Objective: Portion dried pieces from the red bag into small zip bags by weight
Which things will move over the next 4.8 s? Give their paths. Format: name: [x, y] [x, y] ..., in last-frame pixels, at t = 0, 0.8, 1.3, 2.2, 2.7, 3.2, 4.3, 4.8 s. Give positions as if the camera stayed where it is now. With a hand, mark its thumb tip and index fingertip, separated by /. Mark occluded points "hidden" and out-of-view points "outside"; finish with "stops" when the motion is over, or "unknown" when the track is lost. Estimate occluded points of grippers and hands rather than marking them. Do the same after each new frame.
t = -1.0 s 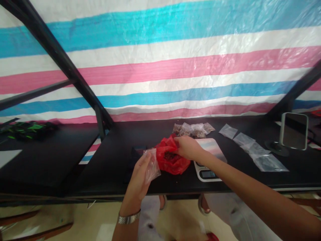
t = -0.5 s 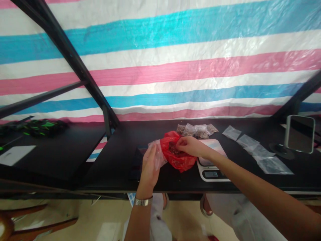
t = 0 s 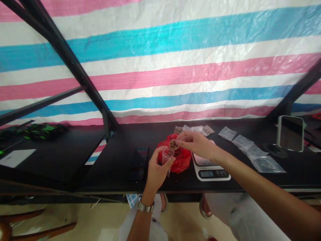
small clear zip bag: [168, 159] [162, 159] [157, 157] [166, 155] [166, 152] [158, 164] [158, 168] [159, 171]
small clear scoop cup: [174, 144] [179, 154] [169, 150] [171, 144] [171, 140] [174, 144] [178, 150] [172, 149]
left hand: [173, 156]/[168, 149] [167, 154]/[161, 148] [160, 149]/[157, 146] [172, 155]/[166, 148] [172, 152]/[166, 145] [162, 158]/[156, 153] unknown
right hand: [174, 142]/[176, 144] [179, 155]/[177, 154] [170, 145]/[172, 143] [174, 142]/[174, 143] [173, 144]/[173, 141] [179, 148]/[179, 147] [176, 154]/[177, 154] [172, 151]/[175, 151]

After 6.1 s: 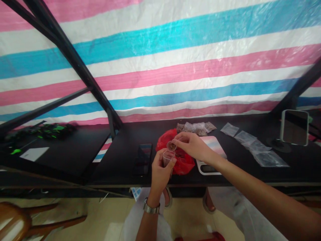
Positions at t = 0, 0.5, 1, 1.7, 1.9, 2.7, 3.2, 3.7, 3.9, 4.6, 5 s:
small clear zip bag: [169, 159] [165, 157] [161, 158] [158, 149] [158, 147] [157, 148] [156, 148] [164, 155] [164, 155] [161, 162] [160, 161]
small clear scoop cup: [172, 145] [167, 147] [174, 141] hidden hidden [173, 137] [173, 141] [169, 143] [167, 144] [178, 142] [178, 146]
left hand: [175, 156]/[169, 150] [174, 154]/[169, 149] [167, 152]/[162, 149] [161, 139]/[158, 140] [159, 137]/[158, 138] [155, 136]/[157, 140] [160, 140]/[157, 141] [173, 152]/[167, 146] [173, 151]/[167, 146] [169, 157]/[165, 155] [163, 152]/[162, 152]
right hand: [172, 140]/[173, 144] [170, 151]/[168, 148] [173, 143]/[175, 141] [171, 139]/[172, 138] [169, 138]/[171, 139] [170, 141]/[170, 141] [172, 137]/[174, 141] [169, 144]/[171, 144] [167, 148]/[167, 147] [176, 141]/[177, 141] [172, 146]/[175, 146]

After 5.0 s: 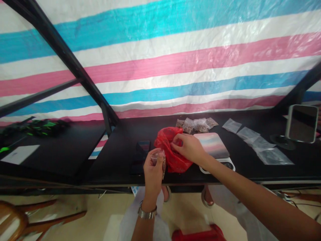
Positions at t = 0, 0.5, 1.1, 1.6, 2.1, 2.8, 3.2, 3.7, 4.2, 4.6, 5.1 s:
small clear zip bag: [159, 161] [161, 160] [159, 159] [161, 157] [160, 160] [164, 161] [163, 161] [162, 162] [163, 162] [167, 160] [164, 161]
small clear scoop cup: [177, 143] [176, 142] [173, 144] [164, 145] [178, 140] [179, 141] [178, 145] [174, 144] [173, 143] [169, 144] [167, 150]
left hand: [162, 151]/[160, 150] [162, 150]/[160, 149] [156, 148]/[157, 148] [172, 154]/[166, 148] [169, 156]/[164, 151] [173, 159]/[167, 155] [173, 159]/[167, 155] [169, 157]/[165, 154] [171, 156]/[167, 154] [177, 159]/[170, 153] [176, 160]/[169, 155]
right hand: [172, 144]/[174, 144] [174, 142]/[176, 142] [174, 138]/[174, 142] [164, 150]/[165, 148] [176, 141]/[176, 139] [176, 144]/[177, 143] [177, 145]/[178, 144] [172, 144]/[173, 142] [169, 141]/[170, 144] [169, 144]/[170, 142] [168, 156]/[167, 150]

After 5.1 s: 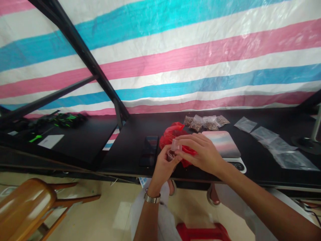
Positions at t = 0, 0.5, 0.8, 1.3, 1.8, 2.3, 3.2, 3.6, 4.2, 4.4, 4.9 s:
small clear zip bag: [172, 155] [167, 157] [165, 157] [166, 156] [165, 153] [184, 165] [177, 160] [178, 165] [178, 164] [178, 165] [177, 160]
small clear scoop cup: [176, 145] [182, 139] [183, 138] [184, 137] [186, 136] [186, 139] [187, 142] [189, 138] [195, 155] [193, 140] [192, 145]
red plastic bag of dried pieces: [177, 143] [177, 143] [176, 145] [183, 144] [185, 139] [187, 140] [187, 140] [187, 140] [188, 142] [188, 142] [183, 140]
left hand: [184, 155]/[177, 150] [177, 156]/[171, 150] [175, 154]/[169, 149] [175, 153]/[169, 149] [174, 150]/[169, 147] [195, 164]/[189, 158] [188, 157]/[181, 153] [189, 163]/[184, 160] [185, 160]/[181, 157] [186, 160]/[182, 158] [179, 148]/[175, 148]
right hand: [177, 151]/[175, 144] [180, 141]/[179, 140] [176, 151]/[174, 151] [181, 138]/[180, 138] [184, 139]/[184, 137] [187, 140]/[182, 140] [186, 147]/[186, 146] [187, 141]/[186, 140] [194, 159]/[192, 157] [192, 144]/[191, 143] [191, 148]/[191, 147]

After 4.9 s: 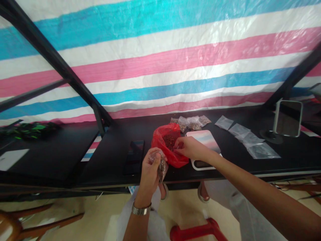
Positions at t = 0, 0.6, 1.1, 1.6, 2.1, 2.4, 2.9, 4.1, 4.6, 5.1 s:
small clear zip bag: [160, 165] [160, 163] [157, 159] [159, 156] [158, 158] [159, 158] [162, 163] [177, 146] [198, 134] [206, 139]
small clear scoop cup: [177, 147] [175, 145] [174, 142] [163, 146] [164, 146] [172, 140] stops
left hand: [162, 152]/[159, 152] [163, 154]/[160, 153] [166, 153]/[160, 151] [169, 155]/[163, 149] [168, 156]/[163, 149] [167, 155]/[163, 149] [148, 153]/[160, 141] [163, 149]/[163, 146] [189, 133]/[193, 133] [196, 132]/[198, 138]
right hand: [176, 150]/[176, 149] [172, 149]/[171, 151] [173, 142]/[173, 144] [163, 147]/[163, 148] [165, 146]/[164, 145] [172, 138]/[173, 140] [171, 158]/[166, 154] [183, 143]/[181, 144] [202, 136]/[199, 134] [207, 128]/[207, 132]

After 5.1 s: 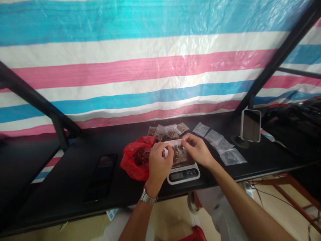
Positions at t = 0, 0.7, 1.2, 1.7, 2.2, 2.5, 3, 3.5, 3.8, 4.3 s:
small clear zip bag: [178, 153] [179, 153] [179, 153] [179, 154] [173, 154] [161, 163] [138, 163] [137, 162] [138, 161] [139, 159]
left hand: [169, 145]/[172, 150] [160, 143]/[163, 143] [156, 145]/[161, 148] [159, 148]/[164, 150] [165, 155]/[168, 150] [161, 157]/[164, 156] [150, 162]/[151, 159] [151, 164]/[151, 158] [149, 163]/[151, 158] [148, 164]/[148, 158]
right hand: [180, 140]/[181, 144] [187, 139]/[185, 138] [192, 138]/[188, 140] [183, 141]/[181, 140] [178, 141]/[177, 146] [159, 145]/[161, 144] [142, 154]/[137, 153] [142, 151]/[138, 150] [143, 151]/[138, 149] [143, 150]/[139, 144]

